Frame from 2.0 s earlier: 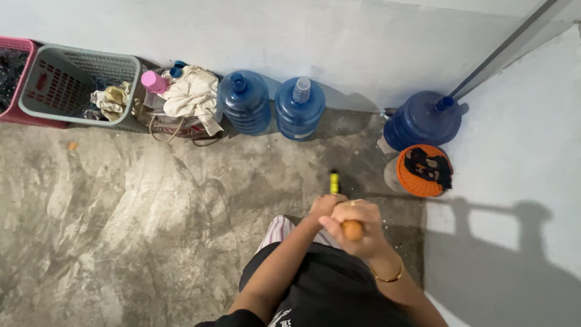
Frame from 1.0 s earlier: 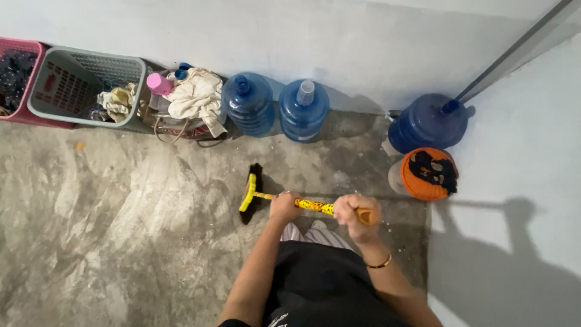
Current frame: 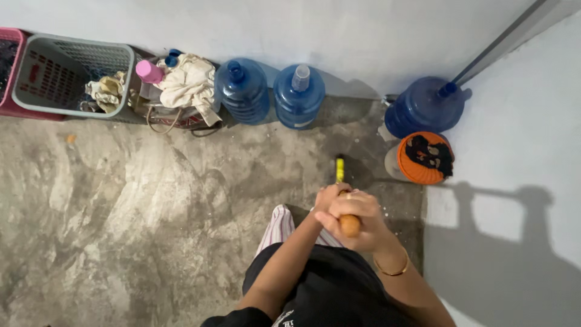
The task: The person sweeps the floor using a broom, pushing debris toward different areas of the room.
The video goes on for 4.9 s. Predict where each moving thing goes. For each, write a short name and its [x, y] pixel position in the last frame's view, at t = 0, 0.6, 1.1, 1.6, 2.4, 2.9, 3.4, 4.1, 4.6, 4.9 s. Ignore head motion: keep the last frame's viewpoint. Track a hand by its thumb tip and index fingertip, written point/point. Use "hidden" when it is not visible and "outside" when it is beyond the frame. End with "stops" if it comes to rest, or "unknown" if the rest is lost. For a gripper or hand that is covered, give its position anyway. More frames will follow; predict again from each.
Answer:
yellow broom with leopard-print handle: [343, 193] [311, 198] [310, 194] [354, 166] [333, 146] [366, 132] [379, 128] [331, 138] [321, 138] [354, 132]
left hand: [351, 195]/[351, 190] [312, 202]/[313, 196] [308, 199]/[308, 194] [368, 182]/[366, 174] [325, 157]/[326, 151] [357, 146]/[357, 138] [387, 150]/[387, 147] [331, 151]/[329, 146] [317, 150]/[316, 145] [355, 149]/[353, 143]
right hand: [319, 214]/[336, 217] [346, 198]/[350, 210] [372, 188]/[373, 198] [344, 167]/[354, 166] [386, 129]/[390, 144] [452, 104]/[455, 123] [370, 110]/[379, 112] [363, 112]/[364, 124] [386, 104]/[389, 126] [386, 91]/[386, 104]

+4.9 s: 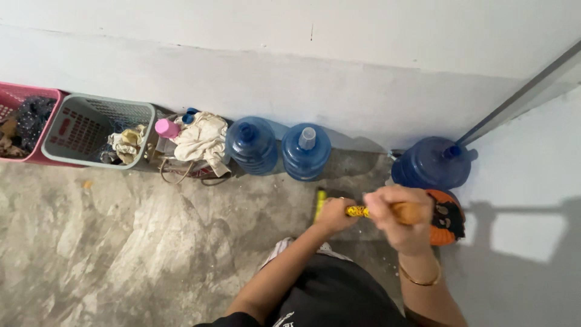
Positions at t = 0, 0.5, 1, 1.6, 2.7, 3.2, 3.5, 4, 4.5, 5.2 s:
yellow broom with leopard-print handle: [352, 211] [331, 202] [324, 206] [322, 209] [351, 211] [345, 206] [338, 189] [328, 185] [327, 180] [356, 204]
left hand: [356, 217]/[354, 210] [342, 212]/[341, 207] [331, 213]/[328, 206] [330, 216]/[327, 209] [367, 212]/[358, 211] [298, 253]/[288, 247] [286, 265]/[274, 258] [279, 258]/[263, 246] [288, 250]/[269, 230] [364, 209]/[359, 203]
right hand: [377, 196]/[377, 207] [323, 204]/[333, 209] [324, 208]/[337, 213] [319, 209]/[331, 213] [336, 215]/[347, 212] [334, 202]/[347, 207] [338, 190]/[352, 198] [332, 180]/[345, 189] [336, 175]/[346, 186] [365, 186]/[374, 189]

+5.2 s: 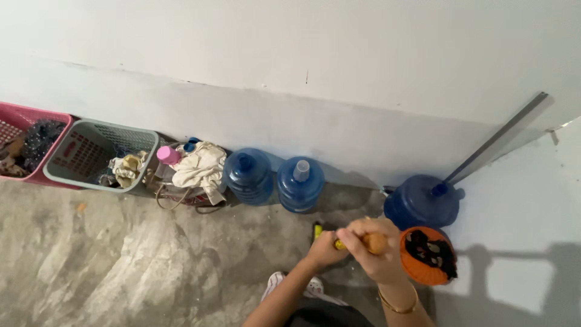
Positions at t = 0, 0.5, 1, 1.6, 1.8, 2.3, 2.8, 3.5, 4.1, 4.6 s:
yellow broom with leopard-print handle: [340, 243] [329, 235] [313, 232] [311, 233] [315, 234] [257, 235] [209, 219] [227, 215] [211, 216] [208, 215]
left hand: [350, 246]/[346, 240] [337, 234]/[336, 226] [317, 237]/[315, 233] [318, 235]/[312, 227] [327, 233]/[323, 225] [282, 231]/[277, 228] [232, 214]/[230, 216] [262, 212]/[262, 212] [238, 210]/[235, 216] [231, 216]/[230, 209]
right hand: [345, 229]/[354, 233] [313, 225]/[323, 228] [328, 217]/[337, 232] [355, 215]/[352, 230] [321, 216]/[329, 230] [234, 230]/[244, 230] [206, 202]/[212, 213] [174, 191]/[182, 199] [194, 199]/[200, 206] [215, 197]/[218, 206]

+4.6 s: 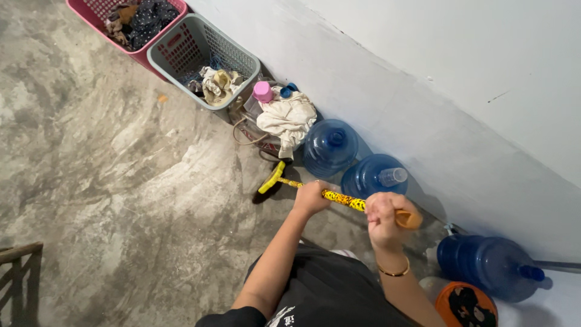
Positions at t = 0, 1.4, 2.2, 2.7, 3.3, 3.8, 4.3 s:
yellow broom with leopard-print handle: [330, 195] [340, 211] [331, 203] [333, 201] [357, 222] [336, 209] [335, 202]
left hand: [331, 198]/[332, 190] [341, 212]/[338, 206] [330, 206]/[319, 187] [332, 211]/[333, 191] [371, 214]/[375, 208] [339, 209]/[334, 205] [332, 204]/[335, 196]
right hand: [383, 199]/[381, 209] [387, 218]/[383, 229] [389, 199]/[389, 216] [393, 189]/[396, 209] [341, 198]/[354, 208] [370, 209]/[369, 220] [398, 212]/[393, 224]

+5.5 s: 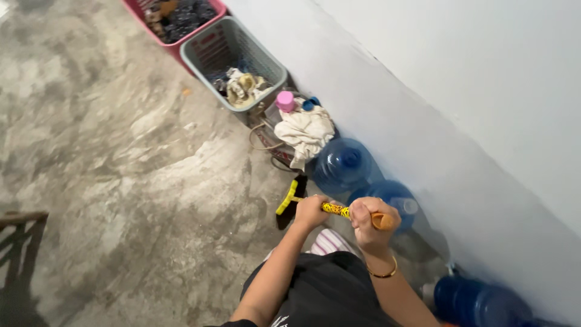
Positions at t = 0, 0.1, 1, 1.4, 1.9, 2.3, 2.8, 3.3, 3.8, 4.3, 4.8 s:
yellow broom with leopard-print handle: [328, 207] [321, 200] [319, 152] [334, 209] [335, 284] [310, 253] [293, 230] [289, 234] [315, 286] [320, 266] [314, 245]
left hand: [335, 206]/[330, 205] [329, 196]/[321, 198] [317, 144]/[309, 148] [305, 182]/[302, 188] [311, 274]/[312, 276] [293, 236]/[289, 239] [271, 209]/[268, 210] [266, 213]/[258, 218] [296, 272]/[286, 274] [295, 238]/[289, 242] [291, 225]/[289, 221]
right hand: [358, 203]/[358, 214] [349, 193]/[347, 203] [338, 143]/[346, 131] [392, 207]/[398, 188] [327, 259]/[333, 241] [331, 264]/[333, 239] [335, 254]/[336, 236] [336, 243]/[337, 224] [313, 280]/[316, 256] [356, 290]/[355, 264] [375, 291]/[370, 273]

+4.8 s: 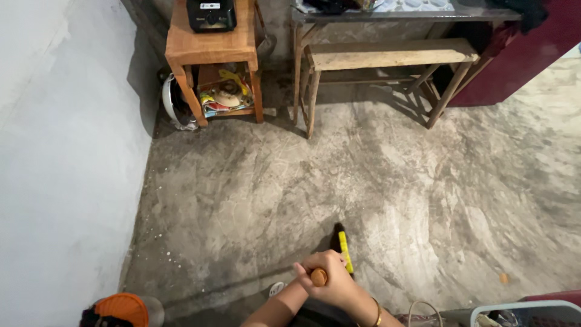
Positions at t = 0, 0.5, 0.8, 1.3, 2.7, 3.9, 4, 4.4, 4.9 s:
yellow broom with leopard-print handle: [332, 264] [331, 244] [302, 240] [310, 249] [302, 241] [339, 245] [339, 245] [305, 246] [308, 253]
left hand: [344, 268]/[346, 269] [340, 243]/[332, 246] [307, 239]/[306, 232] [325, 252]/[313, 253] [303, 242]/[306, 230] [357, 249]/[352, 252] [355, 244]/[346, 249] [311, 247]/[309, 247] [318, 258]/[315, 255]
right hand: [295, 267]/[306, 276] [346, 241]/[361, 259] [342, 220]/[353, 238] [310, 240]/[327, 256] [345, 221]/[352, 239] [327, 251]/[330, 253] [347, 248]/[350, 247] [387, 227]/[360, 244] [329, 240]/[327, 258]

